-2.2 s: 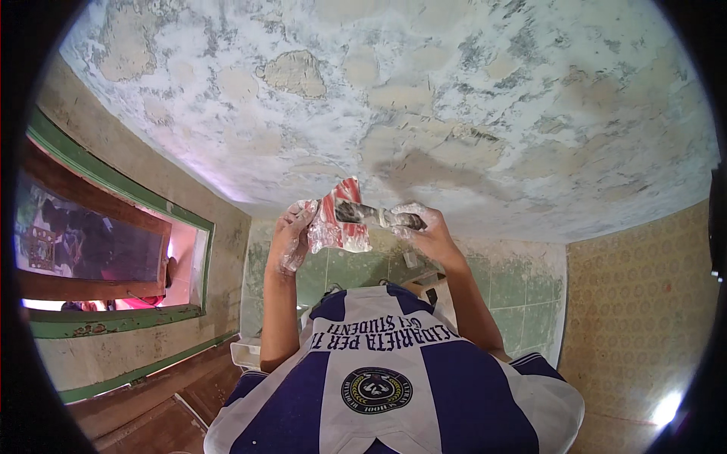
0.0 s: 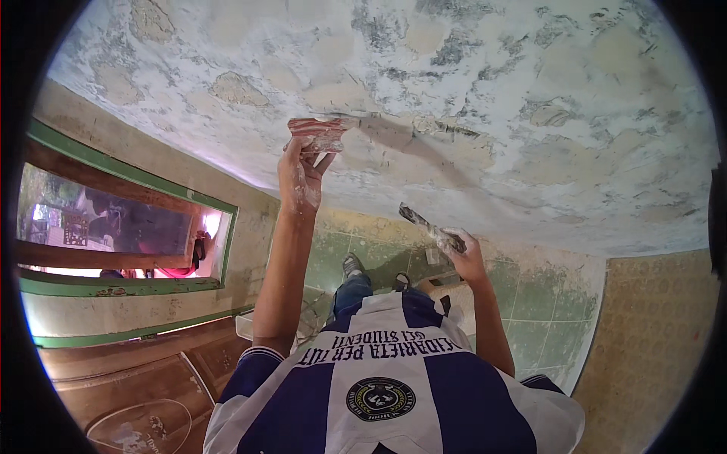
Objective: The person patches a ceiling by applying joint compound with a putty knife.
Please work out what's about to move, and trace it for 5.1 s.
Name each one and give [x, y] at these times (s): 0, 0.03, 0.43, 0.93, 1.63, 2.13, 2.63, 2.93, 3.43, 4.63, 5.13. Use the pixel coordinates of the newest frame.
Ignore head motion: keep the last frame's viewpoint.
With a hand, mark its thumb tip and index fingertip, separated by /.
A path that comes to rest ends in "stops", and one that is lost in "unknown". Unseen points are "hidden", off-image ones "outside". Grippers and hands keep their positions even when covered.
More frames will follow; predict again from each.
red plastic spreader: [317, 134] [316, 133] [315, 123] [316, 101] [315, 125] [309, 100] [301, 131] [316, 123] [312, 136] [344, 219] [316, 186]
metal putty knife: [432, 229] [433, 229] [435, 232] [437, 233] [437, 235] [441, 237] [439, 235] [442, 236] [445, 237] [408, 230] [433, 228]
left hand: [299, 138]/[311, 131] [298, 136]/[311, 128] [297, 121]/[310, 114] [288, 90]/[295, 95] [296, 122]/[301, 126] [282, 85]/[284, 98] [274, 125]/[283, 129] [299, 125]/[308, 122] [298, 143]/[305, 138] [324, 226]/[317, 214] [291, 203]/[294, 194]
right hand: [444, 245]/[444, 233] [444, 246]/[444, 234] [446, 248]/[446, 237] [447, 249]/[449, 238] [447, 252]/[449, 240] [451, 255]/[453, 244] [448, 253]/[450, 240] [452, 254]/[453, 242] [454, 255]/[456, 245] [426, 241]/[423, 234] [443, 244]/[446, 229]

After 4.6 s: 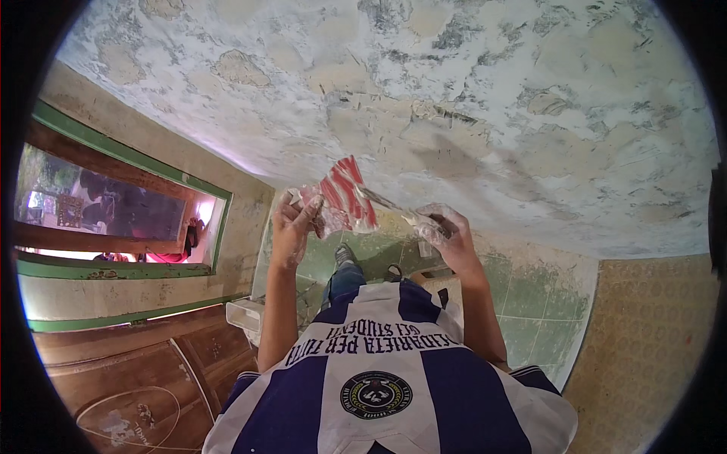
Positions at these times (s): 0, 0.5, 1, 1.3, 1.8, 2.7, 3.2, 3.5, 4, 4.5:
red plastic spreader: [340, 200] [313, 167] [305, 119] [311, 106] [315, 97] [301, 110] [332, 118] [337, 104] [329, 89] [336, 115]
metal putty knife: [403, 212] [428, 214] [426, 218] [437, 220] stops
left hand: [319, 206]/[313, 195] [287, 183]/[291, 174] [288, 127]/[293, 118] [289, 109]/[298, 104] [287, 98]/[296, 95] [267, 112]/[279, 114] [314, 114]/[318, 116] [312, 95]/[319, 97] [294, 96]/[305, 96] [317, 124]/[318, 123]
right hand: [422, 224]/[418, 217] [438, 230]/[442, 216] [438, 235]/[441, 223] [448, 237]/[450, 226] [450, 237]/[452, 224] [447, 239]/[450, 227] [448, 240]/[452, 230] [450, 243]/[456, 233] [450, 242]/[455, 231] [451, 237]/[452, 228]

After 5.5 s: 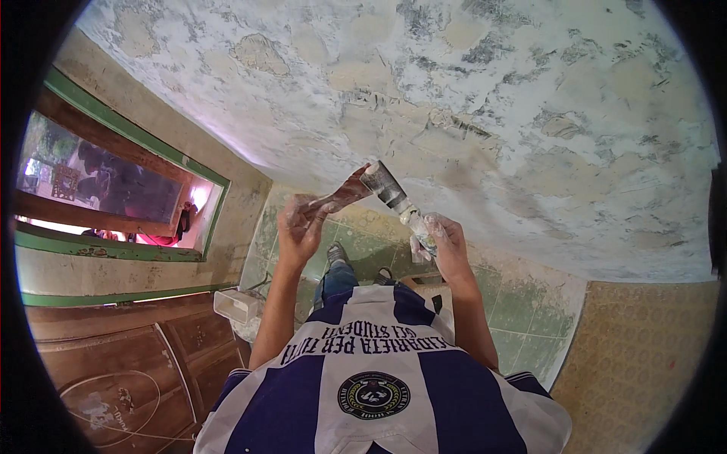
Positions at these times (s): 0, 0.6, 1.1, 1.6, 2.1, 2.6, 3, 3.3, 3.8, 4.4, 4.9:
red plastic spreader: [341, 194] [338, 192] [330, 138] [341, 113] [351, 104] [349, 95] [339, 119] [327, 186] [278, 233] [197, 313] [208, 357]
metal putty knife: [402, 205] [410, 216] [427, 219] [434, 221] [435, 221] [436, 222] [437, 222] [425, 218] [338, 240] [248, 309] [211, 359]
left hand: [328, 208]/[321, 195] [313, 202]/[317, 185] [312, 147]/[317, 144] [320, 112]/[331, 110] [324, 98]/[335, 101] [322, 84]/[325, 91] [307, 124]/[314, 121] [301, 205]/[298, 195] [270, 256]/[264, 242] [200, 333]/[194, 326] [201, 366]/[199, 357]
right hand: [428, 219]/[415, 230] [426, 233]/[428, 218] [437, 237]/[440, 223] [443, 240]/[445, 227] [443, 241]/[446, 226] [446, 241]/[447, 229] [446, 241]/[447, 229] [444, 235]/[431, 233] [364, 241]/[361, 242] [264, 313]/[266, 319] [220, 368]/[218, 358]

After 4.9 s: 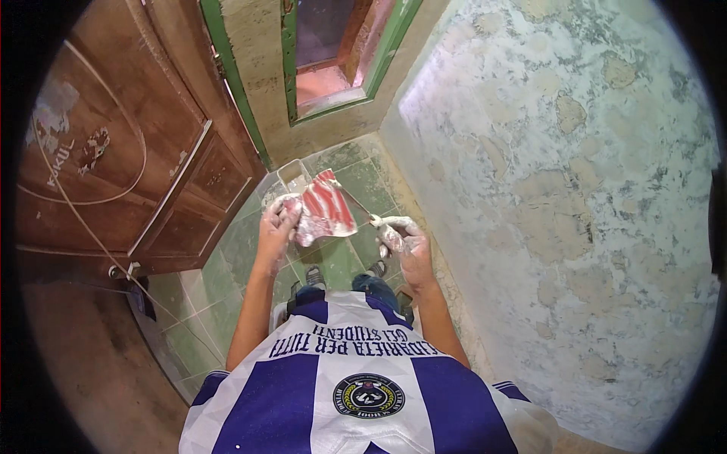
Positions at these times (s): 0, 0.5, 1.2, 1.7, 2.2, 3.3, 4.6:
red plastic spreader: [324, 210] [262, 199] [285, 199] [292, 192] [286, 178] [264, 181] [273, 178]
metal putty knife: [373, 218] [354, 218] [353, 196] [311, 194] [311, 199] [311, 193] [318, 197]
left hand: [301, 211]/[302, 199] [248, 204]/[256, 192] [276, 202]/[276, 202] [289, 192]/[290, 195] [280, 176]/[281, 177] [249, 176]/[251, 175] [258, 169]/[260, 168]
right hand: [386, 235]/[382, 224] [368, 236]/[370, 220] [363, 197]/[361, 197] [308, 197]/[315, 196] [307, 200]/[316, 202] [312, 196]/[315, 194] [320, 196]/[322, 198]

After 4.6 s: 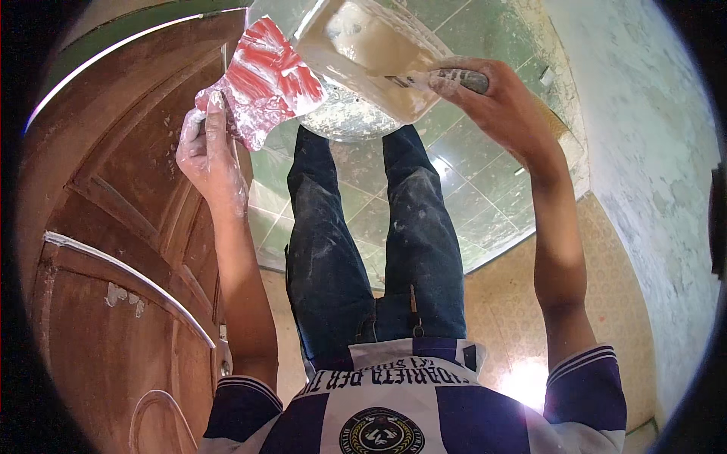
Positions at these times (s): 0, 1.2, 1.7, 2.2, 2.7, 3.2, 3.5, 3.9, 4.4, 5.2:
red plastic spreader: [267, 83] [330, 96] [320, 95] [318, 100] [333, 100] [271, 97] [295, 94] [301, 123] [295, 112] [301, 92]
metal putty knife: [432, 79] [417, 112] [408, 124] [425, 115] [364, 139] [406, 129] [405, 101] [359, 95] [370, 112] [363, 129]
left hand: [213, 108]/[216, 96] [291, 62]/[294, 42] [282, 51]/[285, 31] [281, 58]/[281, 34] [289, 62]/[288, 41] [248, 50]/[251, 25] [260, 52]/[267, 30] [263, 70]/[267, 44] stops
right hand: [442, 84]/[439, 72] [464, 139]/[447, 99] [454, 147]/[438, 114] [455, 153]/[435, 142] [405, 151]/[395, 170] [438, 139]/[425, 157] [443, 115]/[414, 104] [408, 127]/[392, 96] [408, 135]/[402, 105] [408, 148]/[400, 112]

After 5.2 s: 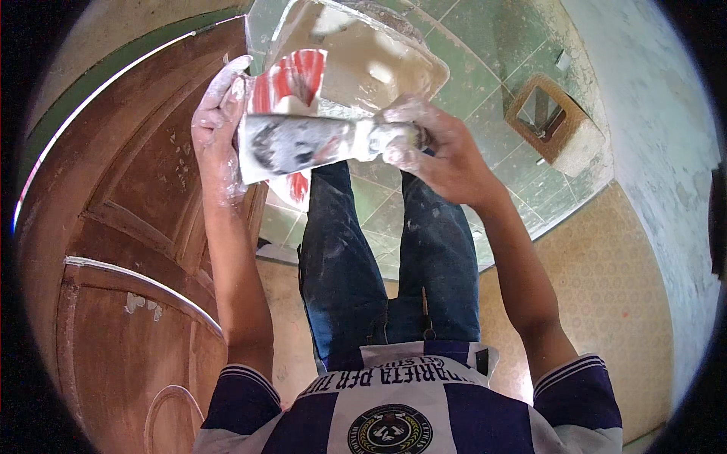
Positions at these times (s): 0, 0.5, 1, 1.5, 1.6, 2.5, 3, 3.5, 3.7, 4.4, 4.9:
red plastic spreader: [284, 108] [271, 99] [266, 90] outside hidden hidden [511, 438] [521, 386] [534, 363] [623, 306] [632, 297]
metal putty knife: [343, 141] [406, 124] [454, 126] [582, 249] [591, 287] outside [506, 418] [499, 380] [512, 378] [597, 342] [605, 320]
left hand: [241, 91]/[244, 65] [219, 85]/[221, 61] [200, 136]/[188, 112] [135, 420]/[77, 373] unknown
right hand: [391, 156]/[382, 119] [432, 154]/[432, 126] [486, 177]/[485, 145] [583, 298]/[594, 261] [576, 330]/[593, 292] outside [487, 421]/[496, 411] [481, 386]/[488, 378] [495, 387]/[502, 376] [585, 354]/[588, 343] [597, 328]/[599, 321]

